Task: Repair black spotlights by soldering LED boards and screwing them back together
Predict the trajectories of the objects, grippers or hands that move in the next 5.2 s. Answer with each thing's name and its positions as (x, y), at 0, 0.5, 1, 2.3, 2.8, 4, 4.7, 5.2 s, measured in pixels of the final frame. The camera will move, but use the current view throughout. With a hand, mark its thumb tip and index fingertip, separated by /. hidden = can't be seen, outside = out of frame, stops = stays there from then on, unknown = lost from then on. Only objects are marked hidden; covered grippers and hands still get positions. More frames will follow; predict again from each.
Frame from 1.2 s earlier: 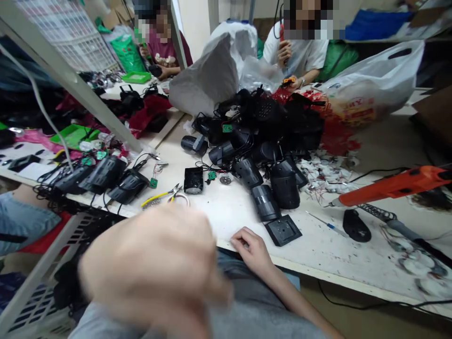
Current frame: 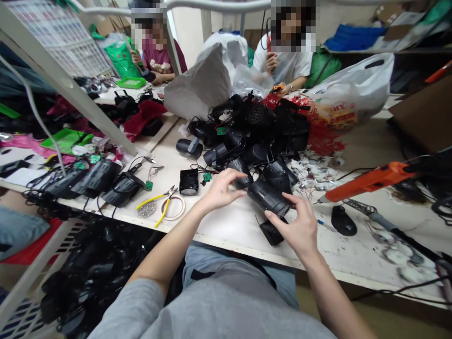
black cylindrical spotlight: (268, 197) (252, 209) (250, 203) (266, 194) stops
black spotlight housing: (278, 177) (278, 177) (273, 184) (244, 240) (243, 215) (242, 224) (249, 225) (249, 223)
orange electric screwdriver: (367, 182) (367, 182) (367, 182) (367, 182) (367, 182) (368, 184) (317, 198) (322, 221)
left hand: (245, 191)/(247, 178) (252, 207)/(242, 193) (254, 207)/(240, 189) (190, 215)/(213, 217) (198, 222)/(198, 223) (241, 242)/(235, 214) (244, 243)/(241, 215) (241, 241)/(241, 214)
right hand: (270, 207)/(283, 195) (245, 220)/(259, 211) (262, 191)/(284, 177) (244, 243)/(236, 207) (233, 217)/(242, 196) (333, 184)/(365, 174) (354, 203)/(289, 177) (336, 237)/(279, 206)

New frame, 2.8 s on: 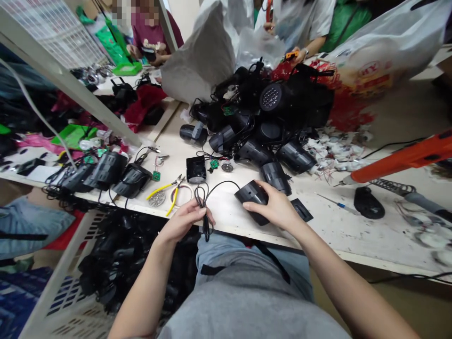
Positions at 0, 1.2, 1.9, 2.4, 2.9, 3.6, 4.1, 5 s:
black spotlight housing: (255, 202) (261, 211) (269, 208) (270, 205) (265, 203) (263, 202) (262, 198) (258, 198)
orange electric screwdriver: (403, 159) (412, 158) (356, 177) (360, 205) (328, 206) (324, 199) (317, 202) (305, 209)
left hand: (208, 210)/(207, 211) (253, 228)/(246, 201) (257, 229)/(253, 202) (254, 227)/(252, 200) (267, 212)/(261, 193) (269, 213)/(262, 193) (268, 215)/(263, 195) (267, 223)/(263, 200)
right hand: (244, 203)/(252, 181) (361, 162)/(403, 147) (405, 181)/(309, 156) (375, 222)/(296, 190) (341, 229)/(280, 197) (356, 227)/(286, 194) unknown

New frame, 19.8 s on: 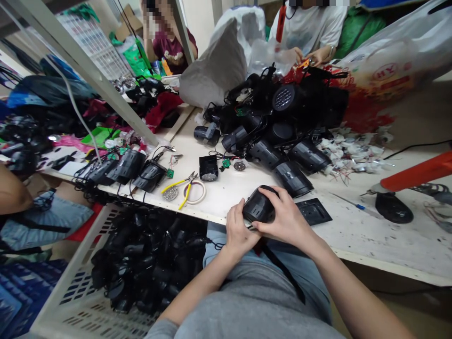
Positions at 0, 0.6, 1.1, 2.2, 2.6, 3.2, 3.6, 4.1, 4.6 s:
black curved half-shell cover: hidden hidden (306, 188) (239, 185) stops
left hand: (254, 222)/(243, 200) (256, 219)/(240, 196) (266, 225)/(243, 196) unknown
right hand: (256, 220)/(258, 189) (256, 216)/(259, 187) (299, 198)/(313, 169) (275, 191)/(273, 193) (278, 214)/(276, 218) (269, 213)/(270, 213) (269, 211)/(270, 214) (269, 208)/(270, 213) (279, 203)/(281, 205)

